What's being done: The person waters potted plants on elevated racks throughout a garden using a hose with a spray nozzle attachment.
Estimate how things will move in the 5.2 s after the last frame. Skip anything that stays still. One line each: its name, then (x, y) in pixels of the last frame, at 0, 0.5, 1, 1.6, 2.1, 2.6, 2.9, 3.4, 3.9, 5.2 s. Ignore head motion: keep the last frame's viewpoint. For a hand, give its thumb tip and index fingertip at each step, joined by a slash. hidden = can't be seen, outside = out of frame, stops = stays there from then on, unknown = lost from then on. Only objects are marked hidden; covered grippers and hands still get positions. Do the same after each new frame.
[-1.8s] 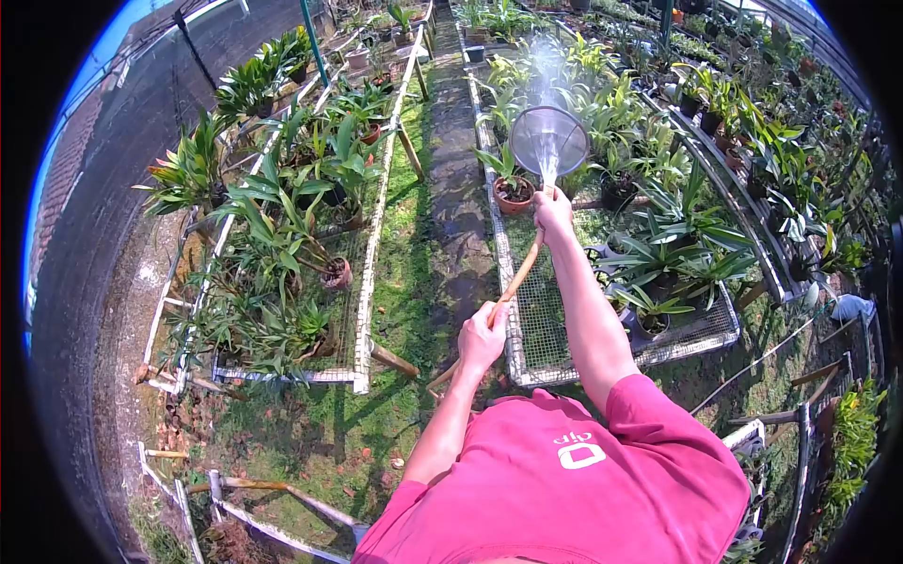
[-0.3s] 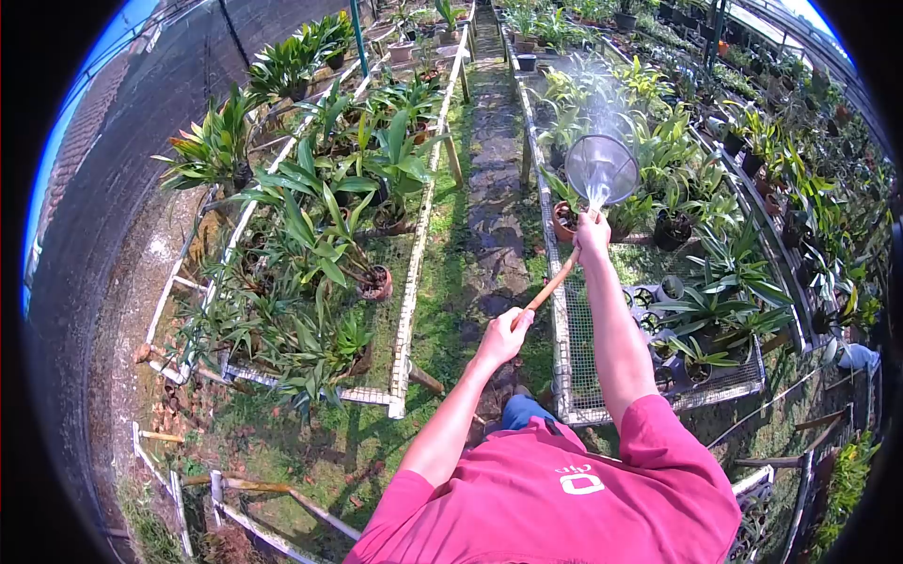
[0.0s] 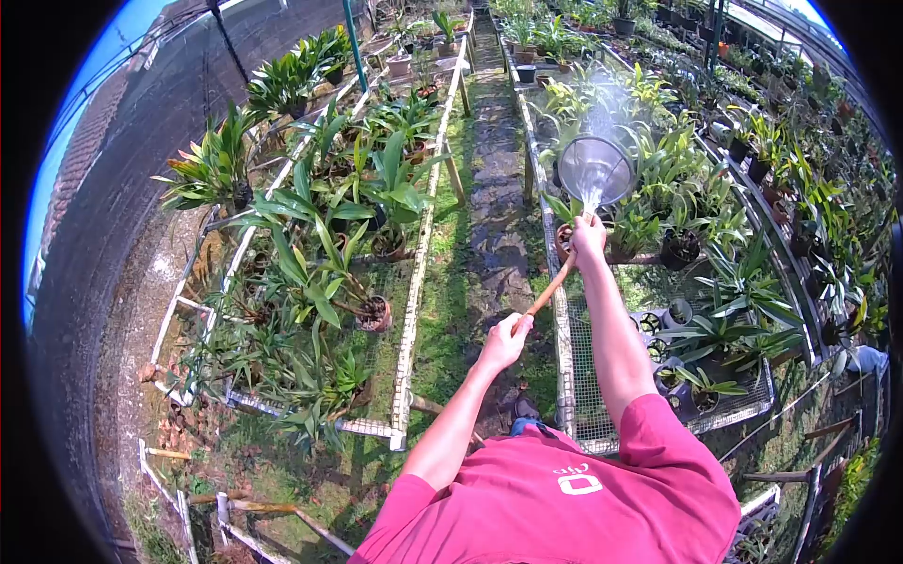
tan garden hose with round mesh spray nozzle: (556, 282) (581, 205) (579, 214) (584, 215) (595, 202) (597, 203) (593, 213) (581, 207) (589, 228) (551, 218)
left hand: (529, 319)/(525, 327) (567, 230)/(561, 245) (565, 241)/(560, 256) (571, 240)/(564, 254) (586, 225)/(581, 240) (587, 223)/(583, 237) (582, 230)/(576, 245) (567, 225)/(561, 243) (565, 247)/(560, 262) (524, 237)/(522, 251)
right hand: (577, 217)/(579, 214) (589, 154)/(590, 153) (591, 159)/(593, 157) (596, 159)/(598, 158) (600, 150)/(600, 146) (608, 155)/(609, 154) (603, 162)/(605, 160) (590, 155)/(591, 153) (606, 181)/(609, 178) (571, 166)/(572, 165)

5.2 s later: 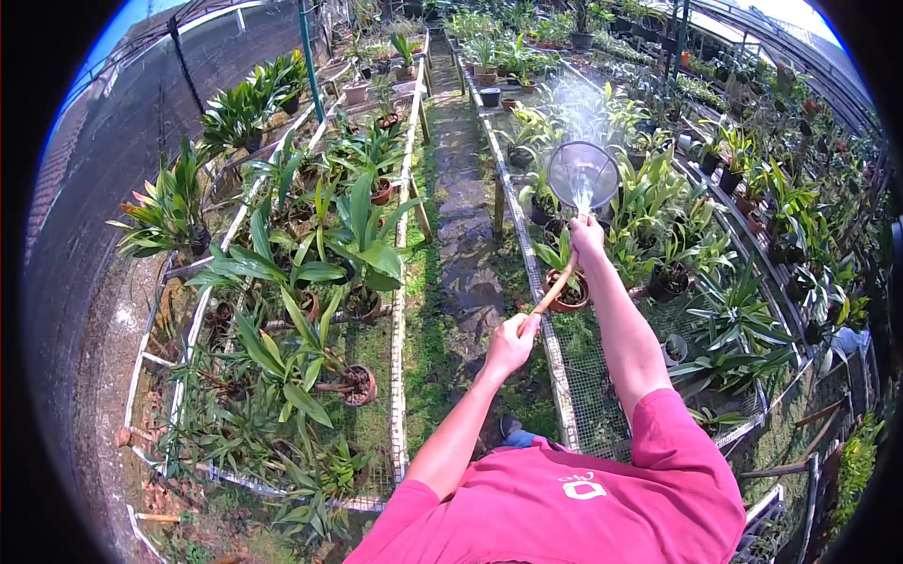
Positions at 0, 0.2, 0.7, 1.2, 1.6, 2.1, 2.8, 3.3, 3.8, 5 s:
tan garden hose with round mesh spray nozzle: (559, 285) (559, 255) (573, 216) (569, 220) (571, 227) (579, 259) (563, 326) (573, 353) (571, 359) (611, 460)
left hand: (536, 316)/(531, 329) (539, 284)/(533, 298) (565, 237)/(558, 253) (562, 239)/(556, 256) (561, 250)/(555, 265) (559, 281)/(552, 295) (536, 362)/(530, 372) (548, 381)/(534, 398) (554, 386)/(540, 402) (580, 509)/(566, 516)
right hand: (573, 219)/(574, 218) (569, 195)/(570, 193) (579, 165)/(580, 164) (578, 171)/(580, 168) (578, 176)/(579, 174) (594, 208)/(595, 207) (587, 258)/(589, 254) (597, 287)/(600, 281) (580, 287)/(580, 282) (644, 385)/(648, 377)

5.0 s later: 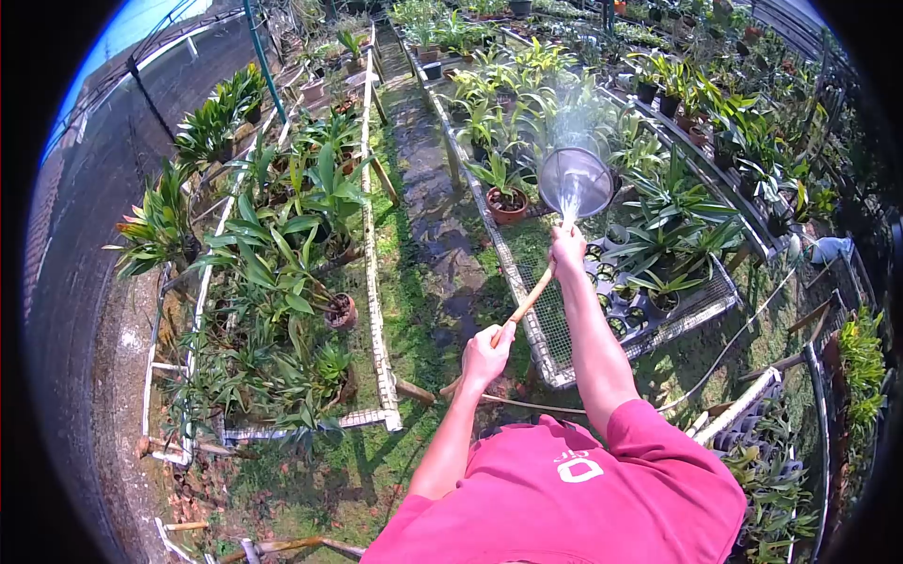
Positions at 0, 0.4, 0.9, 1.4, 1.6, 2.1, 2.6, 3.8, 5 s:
tan garden hose with round mesh spray nozzle: (538, 289) (562, 295) (521, 311) (468, 335) (450, 348) (429, 366) (403, 370) (422, 348) (459, 390)
left hand: (511, 325)/(506, 343) (545, 326)/(535, 344) (508, 346)/(504, 364) (464, 380)/(468, 392) (452, 391)/(458, 402) (432, 412)/(442, 423) (402, 415)/(413, 428) (415, 385)/(424, 400) (467, 436)/(473, 447)
right hand: (554, 227)/(559, 224) (568, 230)/(570, 224) (516, 244)/(517, 241) (440, 269)/(437, 261) (407, 287)/(402, 280) (384, 314)/(379, 307) (371, 311)/(369, 307) (393, 286)/(393, 281) (409, 336)/(404, 330)

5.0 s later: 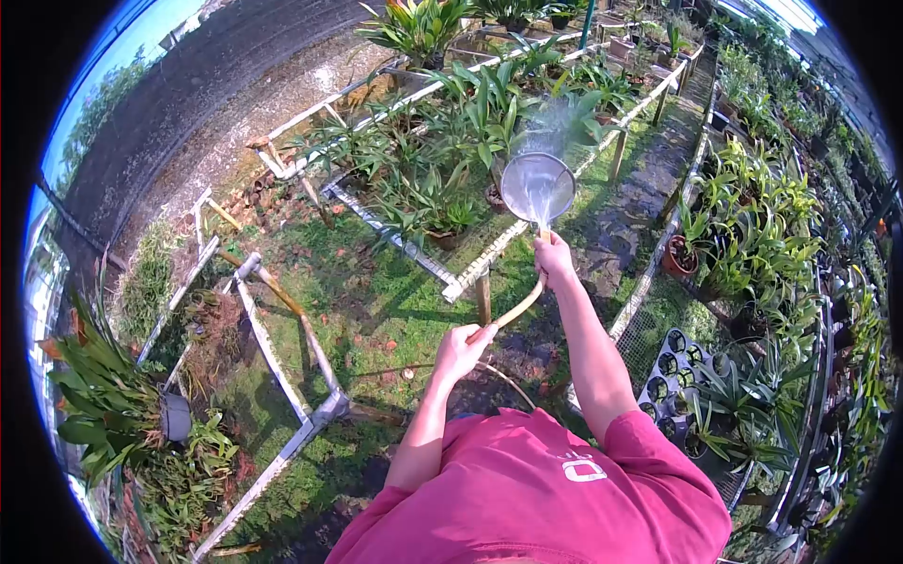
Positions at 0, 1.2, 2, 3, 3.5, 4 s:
tan garden hose with round mesh spray nozzle: (525, 303) (535, 328) (672, 360) (664, 412) (657, 395) (688, 382)
left hand: (494, 329)/(486, 344) (488, 349)/(477, 365) (642, 375)/(622, 381) (632, 419)/(613, 421) (627, 403)/(608, 408) (669, 397)/(652, 402)
right hand: (536, 240)/(536, 234) (576, 271)/(583, 266) (712, 318)/(715, 316) (713, 378)/(715, 375) (707, 357)/(711, 355) (719, 335)/(720, 333)

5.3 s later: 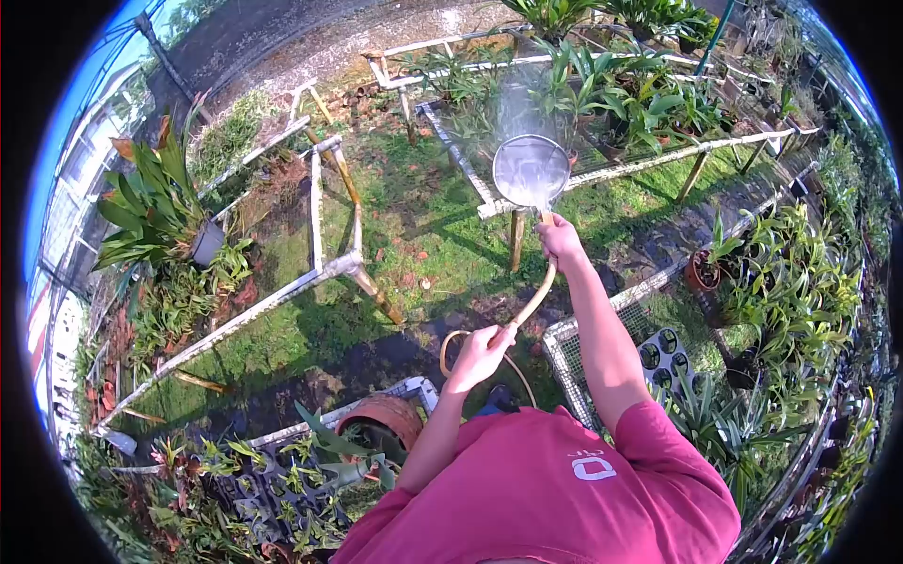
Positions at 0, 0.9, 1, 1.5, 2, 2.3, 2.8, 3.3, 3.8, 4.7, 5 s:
tan garden hose with round mesh spray nozzle: (539, 295) (527, 337) (519, 341) (502, 385) (559, 417) (603, 421) (647, 430) (653, 419) (673, 422) (656, 415) (620, 425)
left hand: (511, 331)/(507, 343) (504, 397)/(501, 403) (500, 404)/(498, 408) (485, 447)/(488, 450) (538, 473)/(536, 476) (585, 477)/(578, 480) (637, 488)/(627, 493) (628, 477)/(615, 478) (643, 474)/(632, 474) (636, 470)/(623, 470) (599, 481)/(593, 479)
right hand: (539, 225)/(539, 218) (517, 262)/(519, 255) (509, 262)/(510, 255) (491, 297)/(492, 286) (549, 338)/(549, 331) (595, 346)/(595, 341) (631, 363)/(630, 356) (668, 343)/(669, 338) (698, 344)/(699, 337) (666, 325)/(666, 316) (622, 339)/(622, 328)

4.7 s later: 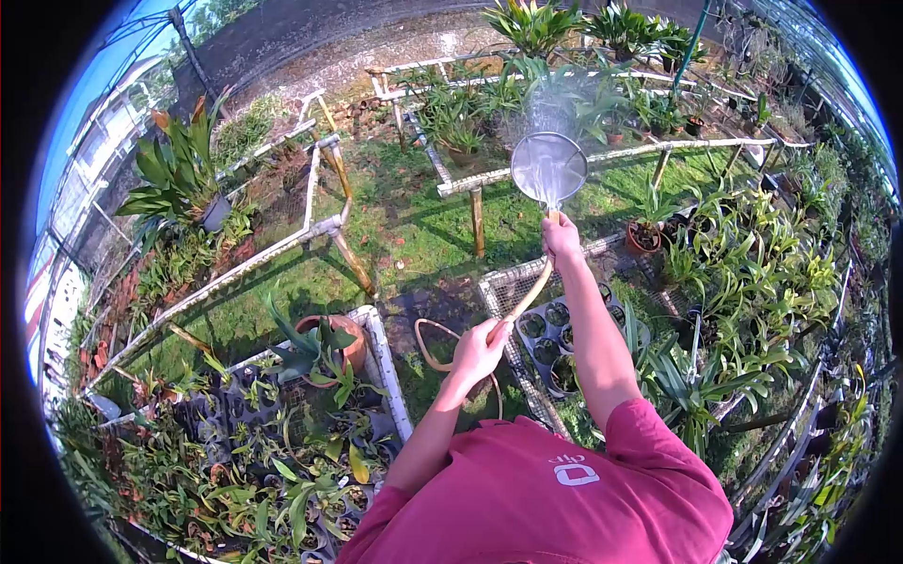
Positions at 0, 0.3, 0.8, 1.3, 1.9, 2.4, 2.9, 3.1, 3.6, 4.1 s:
tan garden hose with round mesh spray nozzle: (535, 290) (499, 295) (479, 306) (497, 312) (573, 291) (638, 277) (644, 283) (637, 285) (589, 277) (561, 262)
left hand: (508, 327)/(501, 335) (476, 340)/(474, 344) (459, 352)/(461, 360) (473, 351)/(460, 374) (552, 321)/(530, 341) (625, 297)/(599, 316) (630, 300)/(604, 318) (620, 303)/(594, 321) (570, 300)/(547, 321) (539, 291)/(518, 315)
right hand: (543, 220)/(543, 215) (498, 226)/(500, 219) (470, 236)/(470, 230) (496, 245)/(497, 242) (585, 220)/(586, 214) (657, 217)/(658, 215) (669, 229)/(671, 226) (661, 231)/(663, 228) (604, 211)/(605, 206) (574, 195)/(577, 191)

